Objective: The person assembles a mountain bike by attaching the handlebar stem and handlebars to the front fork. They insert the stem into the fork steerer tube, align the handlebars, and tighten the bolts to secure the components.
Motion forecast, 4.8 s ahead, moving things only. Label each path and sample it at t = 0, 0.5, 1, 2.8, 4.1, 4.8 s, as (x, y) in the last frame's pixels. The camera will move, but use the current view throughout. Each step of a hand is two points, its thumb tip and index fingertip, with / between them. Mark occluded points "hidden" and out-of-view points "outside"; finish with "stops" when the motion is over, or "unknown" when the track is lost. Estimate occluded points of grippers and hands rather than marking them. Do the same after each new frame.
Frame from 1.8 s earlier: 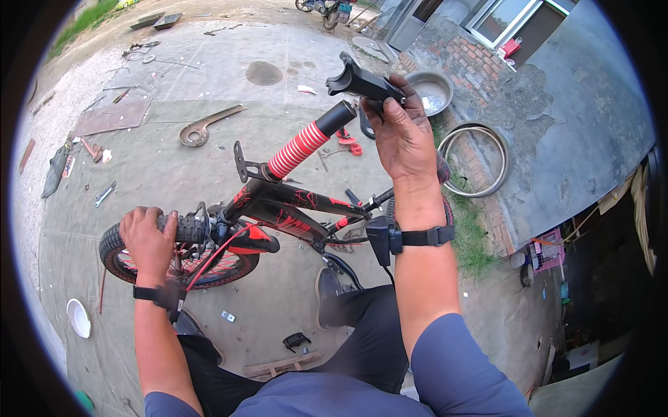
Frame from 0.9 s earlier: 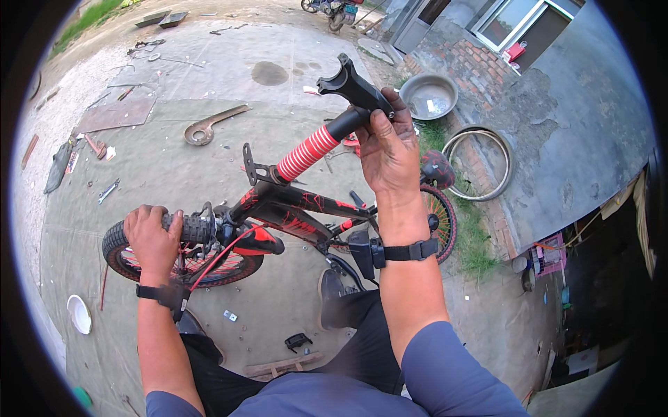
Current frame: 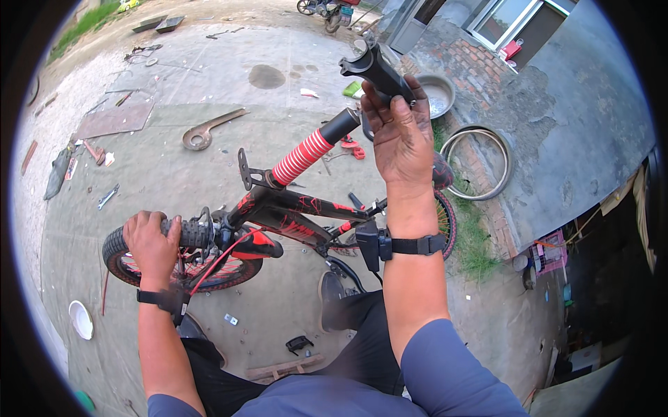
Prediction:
black handlebar stem: (379, 74) (410, 98) (383, 108) (376, 124) (368, 97) (359, 92)
right hand: (398, 101)/(404, 79) (430, 100)/(432, 72) (383, 119)/(390, 77) (391, 121)/(358, 91) (376, 120)/(364, 95) (355, 127)/(352, 100)

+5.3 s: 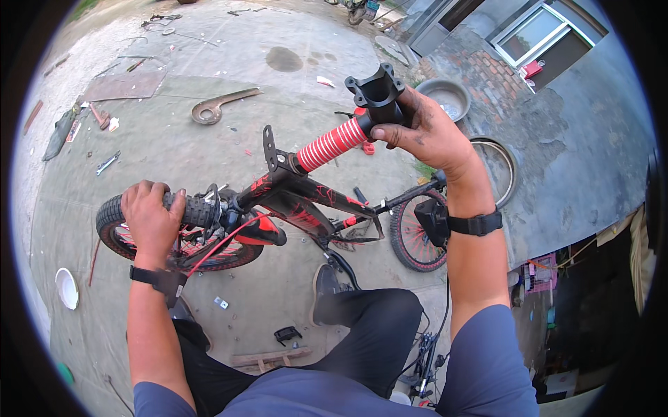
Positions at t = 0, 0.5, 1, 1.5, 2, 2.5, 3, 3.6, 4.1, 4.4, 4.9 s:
black handlebar stem: (380, 98) (376, 101) (366, 107) (359, 102) (358, 97) (363, 103) (356, 106) (352, 117) (357, 111) (355, 117) (355, 110)
black and red bicycle: (299, 201) (296, 202) (296, 201) (294, 202) (292, 202) (290, 201) (282, 200) stops
right hand: (370, 135)/(368, 102) (382, 131)/(362, 91) (363, 134)/(361, 98) (357, 128)/(359, 103) (328, 120)/(357, 103) (366, 129)/(362, 90) (409, 118)/(353, 85) (392, 113)/(356, 90) (388, 125)/(353, 94) (383, 135)/(345, 95) (371, 121)/(353, 98)

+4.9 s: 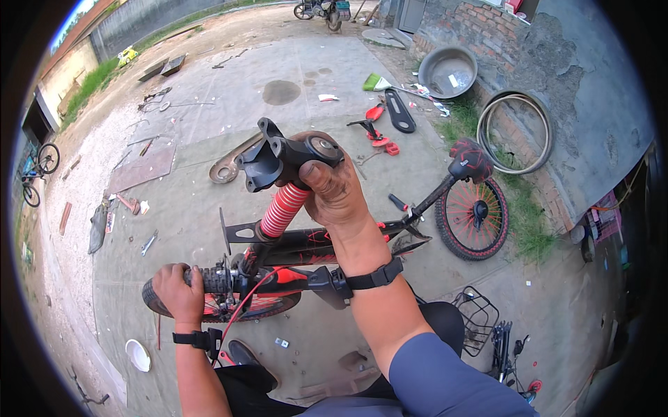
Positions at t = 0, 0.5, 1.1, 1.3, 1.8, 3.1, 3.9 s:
black handlebar stem: (289, 157) (288, 153) (283, 153) (277, 158) (267, 166) (268, 153) (265, 152)
black and red bicycle: (297, 245) (296, 245) (290, 244) (297, 246) (327, 222) (314, 205) (315, 206)
left hand: (193, 269)/(186, 270) (193, 269)/(185, 270) (192, 269)/(185, 269) (192, 270)/(184, 270) (216, 180)/(195, 143) (252, 116)/(248, 117) (247, 118)/(249, 113)
right hand: (302, 167)/(291, 141) (293, 162)/(291, 142) (291, 178)/(279, 149) (288, 178)/(281, 154) (270, 188)/(275, 166) (259, 172)/(261, 152) (256, 176)/(256, 153)

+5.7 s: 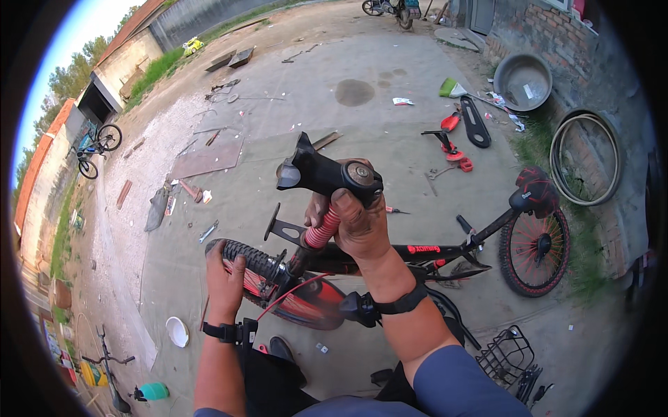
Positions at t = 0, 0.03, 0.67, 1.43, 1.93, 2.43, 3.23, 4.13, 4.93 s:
black handlebar stem: (329, 174) (329, 173) (348, 172) (381, 229) (389, 225) (369, 242) (362, 219) (365, 202) (381, 211)
black and red bicycle: (350, 261) (350, 261) (349, 264) (360, 301) (357, 301) (352, 303) (348, 305) (354, 306) (360, 302)
left hand: (236, 254)/(218, 241) (238, 257)/(217, 247) (252, 258)/(254, 256) (263, 288)/(258, 282) (259, 300)/(254, 293) (261, 299)/(255, 291) stops
right hand: (328, 196)/(332, 174) (331, 195)/(333, 173) (367, 202)/(332, 163) (403, 275)/(363, 234) (405, 273)/(381, 185) (350, 280)/(361, 223) (342, 242)/(368, 220) (333, 218)/(375, 207) (380, 267)/(383, 201)

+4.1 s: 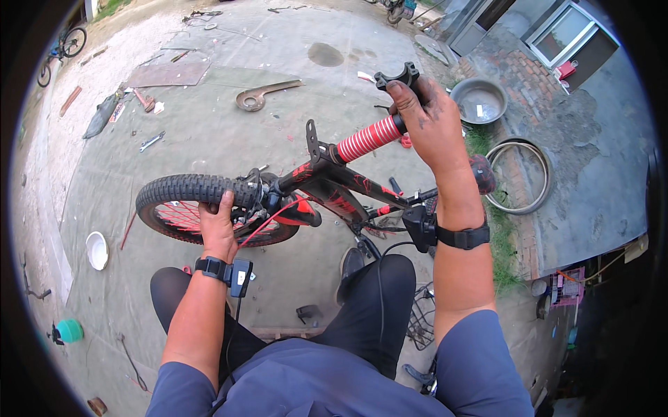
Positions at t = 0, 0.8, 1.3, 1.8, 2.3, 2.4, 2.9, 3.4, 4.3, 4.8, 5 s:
black handlebar stem: (403, 87) (404, 100) (418, 102) (408, 146) (374, 156) (375, 154) (392, 161) (404, 171) (419, 159) (417, 148) (418, 143)
black and red bicycle: (339, 191) (341, 192) (339, 179) (348, 178) (380, 138) (378, 137) (365, 137) (360, 139) (348, 176) (346, 168) (344, 165)
left hand: (230, 191)/(217, 186) (227, 192)/(216, 186) (221, 201)/(209, 194) (221, 214)/(209, 220) (231, 261)/(211, 282) (241, 261)/(227, 281) (247, 222)/(243, 247) (221, 225)/(214, 256) (214, 217)/(203, 230) (212, 202)/(201, 214) (211, 200)/(200, 213)
right hand: (388, 84)/(398, 98) (400, 131)/(399, 99) (423, 139)/(399, 106) (421, 170)/(379, 126) (391, 180)/(360, 137) (390, 179)/(362, 134) (407, 179)/(372, 149) (421, 178)/(386, 159) (436, 176)/(393, 156) (434, 174)/(390, 144) (432, 168)/(384, 133)

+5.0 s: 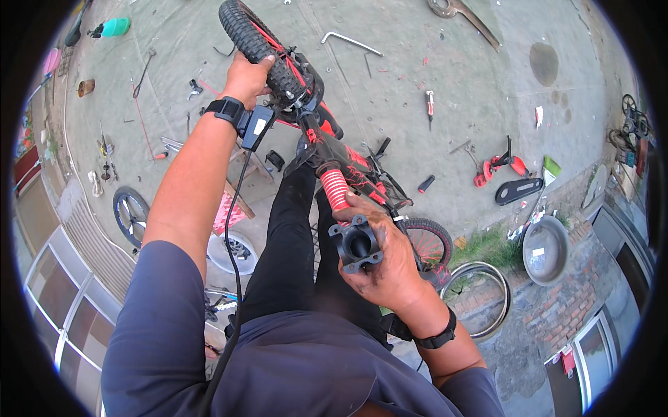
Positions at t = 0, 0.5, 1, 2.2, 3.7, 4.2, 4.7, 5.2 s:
black handlebar stem: (357, 244) (354, 247) (350, 250) (349, 250) (362, 219) (381, 219) (387, 213) (387, 214)
black and red bicycle: (348, 165) (351, 163) (351, 163) (353, 162) (332, 189) (321, 201) stops
left hand: (273, 56)/(262, 52) (273, 56)/(261, 51) (274, 54)/(264, 50) (269, 59)/(257, 55) (230, 212)/(220, 204) (212, 214)/(207, 206) (210, 217)/(206, 208) (217, 223)/(213, 214)
right hand: (344, 257)/(347, 214) (344, 258)/(355, 199) (348, 259)/(351, 202) (347, 262)/(342, 224) (358, 233)/(352, 199) (356, 233)/(366, 195) (361, 222)/(369, 190) (361, 222)/(366, 192)

